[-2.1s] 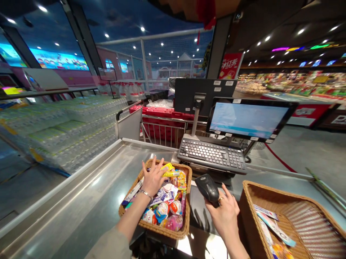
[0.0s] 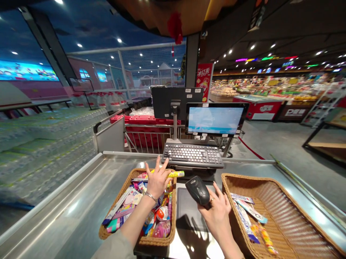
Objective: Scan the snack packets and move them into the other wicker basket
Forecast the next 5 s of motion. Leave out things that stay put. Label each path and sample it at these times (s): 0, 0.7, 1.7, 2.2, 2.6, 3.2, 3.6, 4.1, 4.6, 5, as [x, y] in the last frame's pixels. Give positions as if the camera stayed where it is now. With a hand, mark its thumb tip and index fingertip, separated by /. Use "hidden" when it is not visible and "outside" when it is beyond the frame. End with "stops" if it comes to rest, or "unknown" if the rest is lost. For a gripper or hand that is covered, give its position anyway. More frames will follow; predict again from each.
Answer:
black handheld barcode scanner: [198, 191] [227, 192] [303, 221] [300, 221] [247, 195] [198, 189] [188, 191] stops
long yellow snack packet: [174, 174] [192, 172] [230, 200] [253, 210] stops
left hand: [171, 176]/[172, 173] [193, 175]/[193, 170] [235, 190]/[239, 190] [234, 190]/[241, 179] [204, 189]/[206, 174] [158, 197]/[157, 182] [144, 200]/[144, 187] [144, 201]/[147, 189] [145, 203]/[146, 192] [149, 200]/[148, 192]
right hand: [202, 203]/[199, 196] [226, 203]/[227, 196] [293, 227]/[298, 231] [292, 226]/[298, 227] [243, 203]/[248, 200] [198, 199]/[199, 195] [187, 199]/[190, 195] stops

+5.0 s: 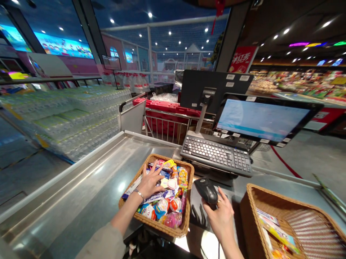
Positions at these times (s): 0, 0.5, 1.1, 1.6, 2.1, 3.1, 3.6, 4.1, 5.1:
black handheld barcode scanner: [207, 191] [210, 191] [213, 192] [216, 193] [217, 195] [232, 200] [253, 209] [283, 227] outside
pale yellow and pink lollipop packet: [169, 183] [182, 176] [195, 172] [198, 173] [199, 172] [210, 175] [225, 181] [239, 191] [271, 238]
left hand: [164, 188]/[164, 179] [177, 180]/[179, 169] [192, 175]/[193, 167] [194, 174]/[196, 166] [196, 175]/[197, 167] [209, 179]/[210, 168] [225, 185]/[228, 174] [244, 195]/[249, 185] [280, 216]/[294, 203]
right hand: [205, 201]/[206, 197] [211, 203]/[210, 197] [218, 206]/[214, 195] [220, 208]/[216, 195] [221, 210]/[217, 200] [236, 216]/[232, 203] [252, 224]/[253, 213] [277, 237]/[282, 229] outside

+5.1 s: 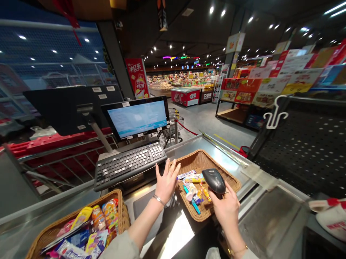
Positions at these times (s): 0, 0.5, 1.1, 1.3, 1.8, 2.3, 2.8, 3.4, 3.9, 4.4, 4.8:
black handheld barcode scanner: [214, 181] [193, 179] [159, 190] [148, 197] [131, 212] [124, 220] [115, 229] [117, 225] [126, 219] [135, 211] [138, 214]
long white and purple candy stick packet: outside outside outside outside outside outside outside outside outside [96, 222] [114, 207]
left hand: [180, 178]/[180, 165] [163, 189]/[161, 174] [135, 217]/[130, 198] [121, 230]/[116, 210] outside outside outside outside outside [76, 237]/[83, 231] [97, 219]/[101, 213]
right hand: [210, 189]/[213, 187] [190, 188]/[194, 183] [158, 201]/[161, 196] [147, 209]/[150, 202] [130, 224]/[135, 216] [122, 236]/[127, 226] [111, 247]/[118, 234] [114, 242]/[120, 231] [126, 233]/[128, 224] [138, 224]/[137, 216] [145, 224]/[139, 214]

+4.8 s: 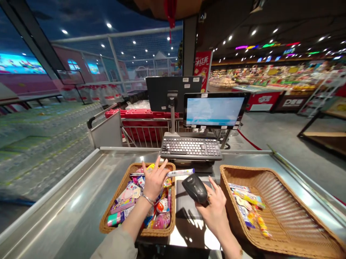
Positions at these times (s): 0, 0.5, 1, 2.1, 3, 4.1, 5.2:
black handheld barcode scanner: [195, 189] [196, 190] [204, 188] [276, 196] [300, 200] [210, 178] [184, 182]
long white and purple candy stick packet: [180, 173] [183, 172] [188, 171] [224, 179] [241, 197] stops
left hand: [168, 173]/[170, 172] [172, 173]/[173, 171] [175, 170]/[177, 170] [219, 171]/[220, 171] [231, 177]/[235, 162] [176, 188]/[174, 171] [130, 200]/[129, 191]
right hand: [200, 200]/[196, 190] [202, 203]/[197, 193] [207, 199]/[205, 187] [269, 203]/[272, 201] [290, 204]/[293, 206] [208, 186]/[210, 183] [182, 191]/[185, 188]

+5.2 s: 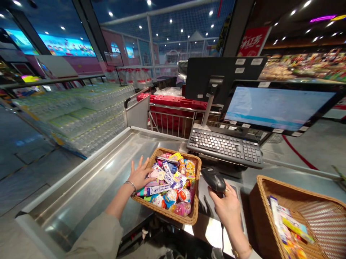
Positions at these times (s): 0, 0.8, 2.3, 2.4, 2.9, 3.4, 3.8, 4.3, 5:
black handheld barcode scanner: [214, 180] [213, 179] [224, 184] [224, 186] [226, 190] [232, 190] [251, 193] [283, 207] [334, 234]
pale pink and yellow lollipop packet: [157, 174] [162, 172] [191, 165] [193, 165] [198, 165] [201, 165] [211, 166] [225, 171] [244, 184]
left hand: [155, 179]/[154, 170] [162, 175]/[157, 169] [189, 168]/[189, 161] [192, 168]/[191, 161] [199, 169]/[197, 162] [203, 169]/[202, 161] [213, 169]/[213, 161] [234, 178]/[235, 167] [262, 191]/[267, 180]
right hand: [211, 188]/[213, 186] [210, 186]/[213, 183] [224, 196]/[223, 191] [225, 198]/[224, 192] [229, 203]/[225, 197] [234, 203]/[231, 198] [250, 205]/[251, 197] [277, 217]/[280, 210] [324, 242]/[325, 238]

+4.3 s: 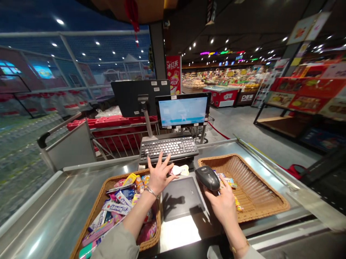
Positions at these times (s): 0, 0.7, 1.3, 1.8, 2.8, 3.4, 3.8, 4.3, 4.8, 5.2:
black handheld barcode scanner: [208, 178] [230, 180] [248, 183] [247, 181] hidden [174, 182] stops
pale pink and yellow lollipop packet: [180, 170] [196, 173] [205, 176] [216, 180] stops
short white and blue candy packet: [116, 208] [116, 208] [116, 208] [116, 208] [116, 208] [116, 208] [116, 208] [128, 202] stops
left hand: [177, 175]/[175, 166] [195, 175]/[195, 165] [209, 176]/[210, 166] [202, 171]/[204, 158] [134, 203]/[134, 190] [113, 215]/[118, 206] [114, 212]/[115, 210] [120, 204]/[120, 209] [122, 214]/[122, 205] [121, 211]/[121, 209]
right hand: [206, 188]/[208, 182] [228, 188]/[229, 184] [244, 191]/[245, 188] [242, 187]/[245, 186] unknown

